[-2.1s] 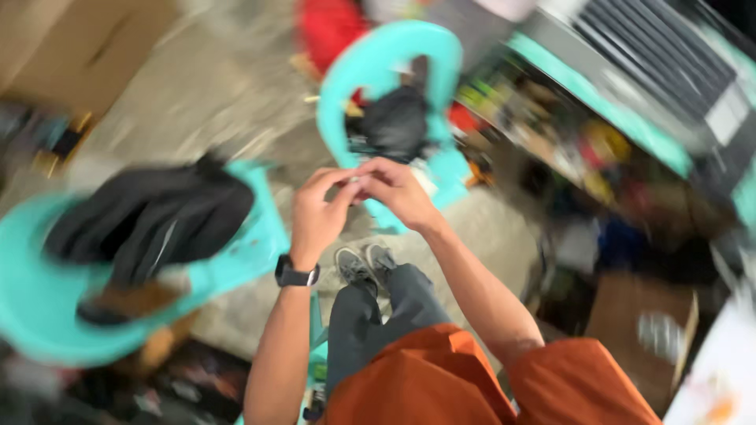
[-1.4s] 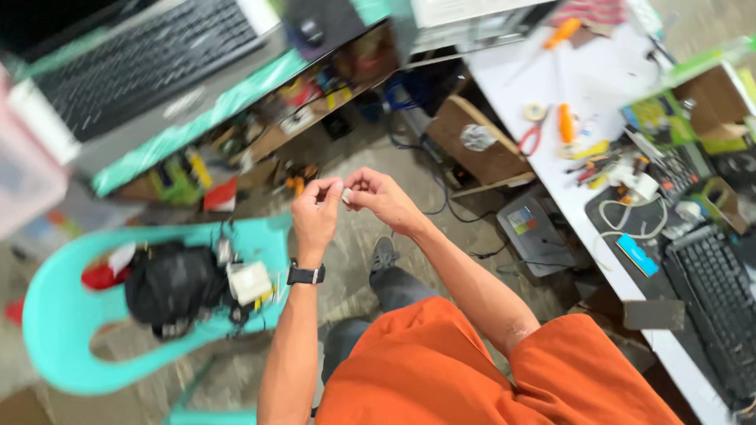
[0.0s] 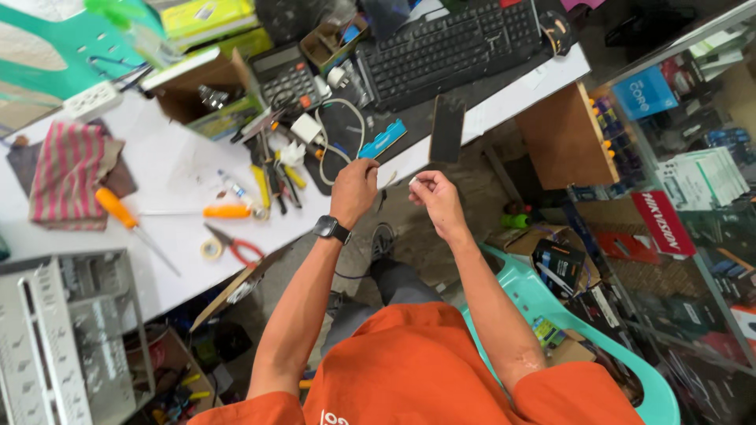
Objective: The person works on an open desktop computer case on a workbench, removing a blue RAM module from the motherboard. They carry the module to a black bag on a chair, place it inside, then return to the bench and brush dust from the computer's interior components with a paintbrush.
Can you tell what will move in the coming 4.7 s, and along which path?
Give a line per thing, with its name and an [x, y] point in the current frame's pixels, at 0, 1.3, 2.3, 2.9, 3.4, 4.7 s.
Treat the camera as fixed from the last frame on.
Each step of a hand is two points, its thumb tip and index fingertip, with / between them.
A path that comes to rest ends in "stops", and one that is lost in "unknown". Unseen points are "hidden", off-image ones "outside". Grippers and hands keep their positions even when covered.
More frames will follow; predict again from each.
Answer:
blue RAM module: [383, 141] [345, 163] [220, 228] [174, 237] [150, 246] [101, 234]
small white eraser: [413, 183] [375, 146] [235, 189] [185, 188] [145, 208] [134, 288]
left hand: [373, 169]/[375, 164] [336, 166]/[342, 144] [203, 235]/[212, 215] [159, 243]/[169, 222] [130, 253]/[141, 236] [83, 238]/[92, 220]
right hand: [414, 184]/[415, 177] [381, 151]/[383, 140] [240, 193]/[246, 185] [189, 191]/[195, 185] [146, 209]/[152, 200] [141, 293]/[140, 286]

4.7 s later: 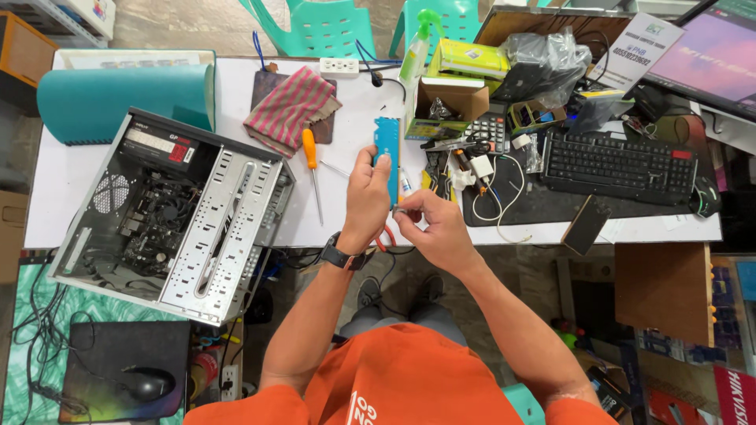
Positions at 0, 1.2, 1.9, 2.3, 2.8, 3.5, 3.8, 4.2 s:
blue RAM module: [387, 161] [377, 180] [391, 149] [413, 177] [404, 178] [402, 184] [398, 177] [404, 178]
small white eraser: [397, 211] [392, 147] [436, 174] [431, 174] [428, 169] [426, 158] [405, 191] [430, 144]
left hand: [384, 157]/[389, 148] [372, 177]/[380, 168] [383, 161]/[394, 146] [396, 181]/[416, 174] [398, 184]/[397, 143] [398, 181]/[398, 150] [393, 175]/[393, 146] [399, 176]/[399, 146]
right hand: [399, 218]/[403, 212] [393, 150]/[398, 144] [443, 179]/[441, 166] [442, 174]/[438, 164] [434, 175]/[432, 158] [427, 169]/[431, 156] [408, 198]/[410, 189] [431, 152]/[434, 143]

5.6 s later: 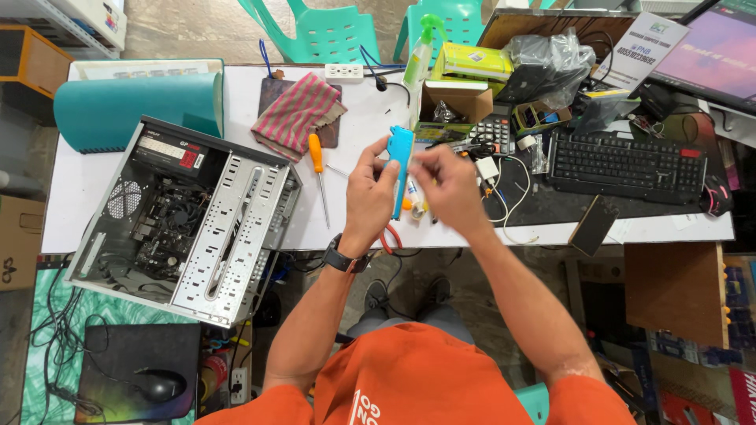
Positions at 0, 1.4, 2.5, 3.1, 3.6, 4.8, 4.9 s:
blue RAM module: [399, 170] [443, 174] outside outside outside outside outside
small white eraser: [411, 165] [443, 216] hidden hidden hidden hidden hidden
left hand: [395, 163]/[389, 138] [441, 168]/[441, 148] outside outside outside outside outside
right hand: [412, 167]/[418, 162] [439, 226]/[443, 219] outside outside outside outside outside

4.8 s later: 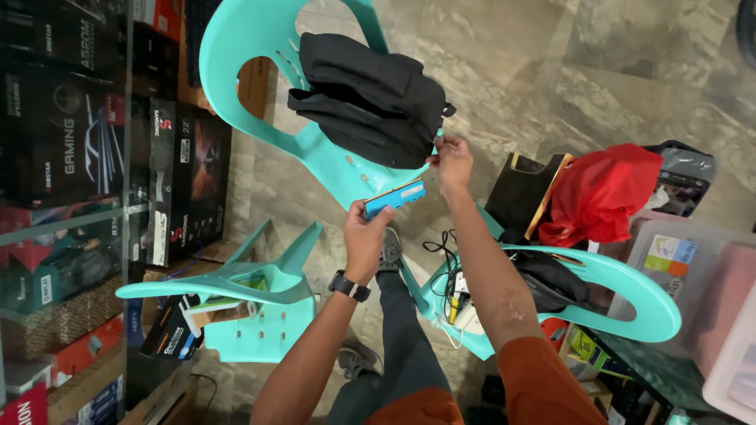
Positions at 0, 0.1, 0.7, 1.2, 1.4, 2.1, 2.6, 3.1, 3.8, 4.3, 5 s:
blue RAM module: [395, 198] [389, 199] [382, 213] [346, 262] [333, 289] outside outside outside outside outside outside
left hand: [387, 209]/[378, 203] [383, 208]/[374, 202] [370, 225]/[359, 214] [330, 277]/[312, 257] [311, 330]/[281, 302] outside outside outside outside outside outside
right hand: [436, 132]/[441, 130] [433, 134]/[437, 131] [423, 167]/[429, 128] [427, 176]/[422, 177] [396, 230]/[391, 244] outside outside outside outside outside outside

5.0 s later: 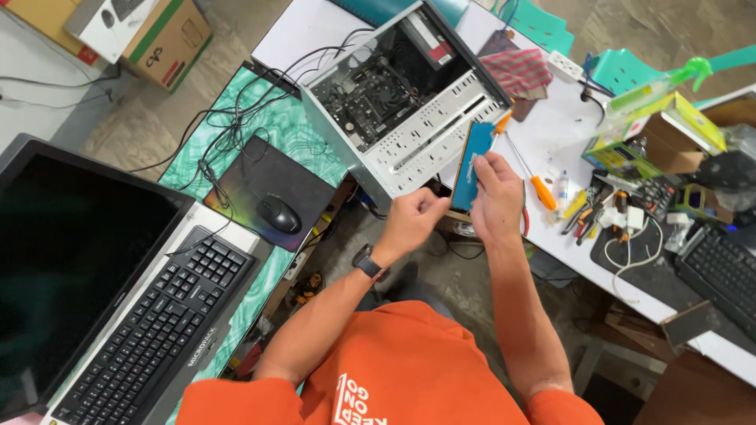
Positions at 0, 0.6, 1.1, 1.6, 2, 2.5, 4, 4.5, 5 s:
blue RAM module: [472, 166] [438, 80] [437, 52] [417, 58] [408, 72] [398, 75] [402, 95] [408, 106] [408, 64]
left hand: [442, 199]/[435, 212] [386, 115]/[394, 137] [357, 105]/[358, 97] [363, 86]/[366, 86] [387, 81]/[380, 66] [380, 88]/[377, 82] [380, 108]/[380, 103] [374, 126]/[374, 132] [382, 156]/[382, 158]
right hand: [482, 160]/[478, 153] [443, 82]/[439, 69] [444, 64]/[443, 35] [426, 70]/[421, 53] [415, 86]/[406, 80] [422, 80]/[416, 80] [424, 98]/[422, 96] [427, 87]/[418, 89] [436, 67]/[434, 66]

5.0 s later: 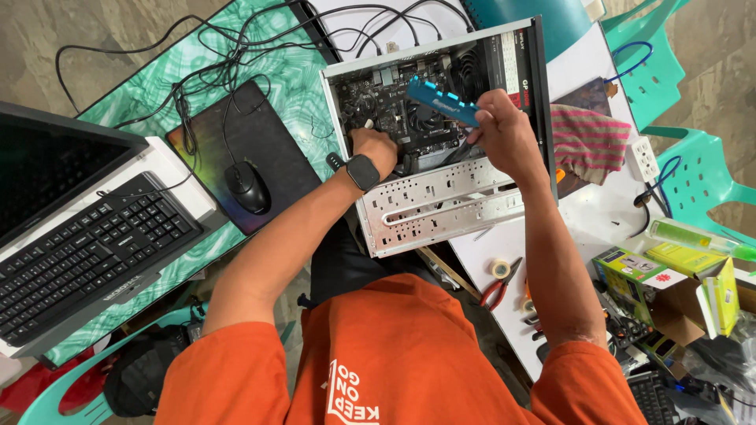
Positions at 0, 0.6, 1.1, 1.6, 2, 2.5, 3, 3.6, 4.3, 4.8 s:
blue RAM module: [445, 103] [469, 82] [460, 90] [446, 113] [472, 190] [509, 271] [509, 270] [517, 263] [517, 263] hidden
left hand: [383, 156]/[383, 156] [405, 146]/[411, 144] [399, 137]/[406, 136] [397, 77]/[383, 99] [419, 144]/[438, 136] [459, 282]/[467, 280] [403, 287]/[411, 280] [358, 298]/[364, 289] [298, 188]/[302, 187] [286, 168]/[282, 170]
right hand: [480, 111]/[479, 109] [490, 113]/[491, 110] [484, 118]/[485, 112] [481, 123]/[479, 116] [510, 204]/[506, 197] [516, 297]/[517, 290] [507, 284]/[514, 279] [444, 279]/[444, 277] [328, 247]/[326, 241] [319, 236]/[317, 231]

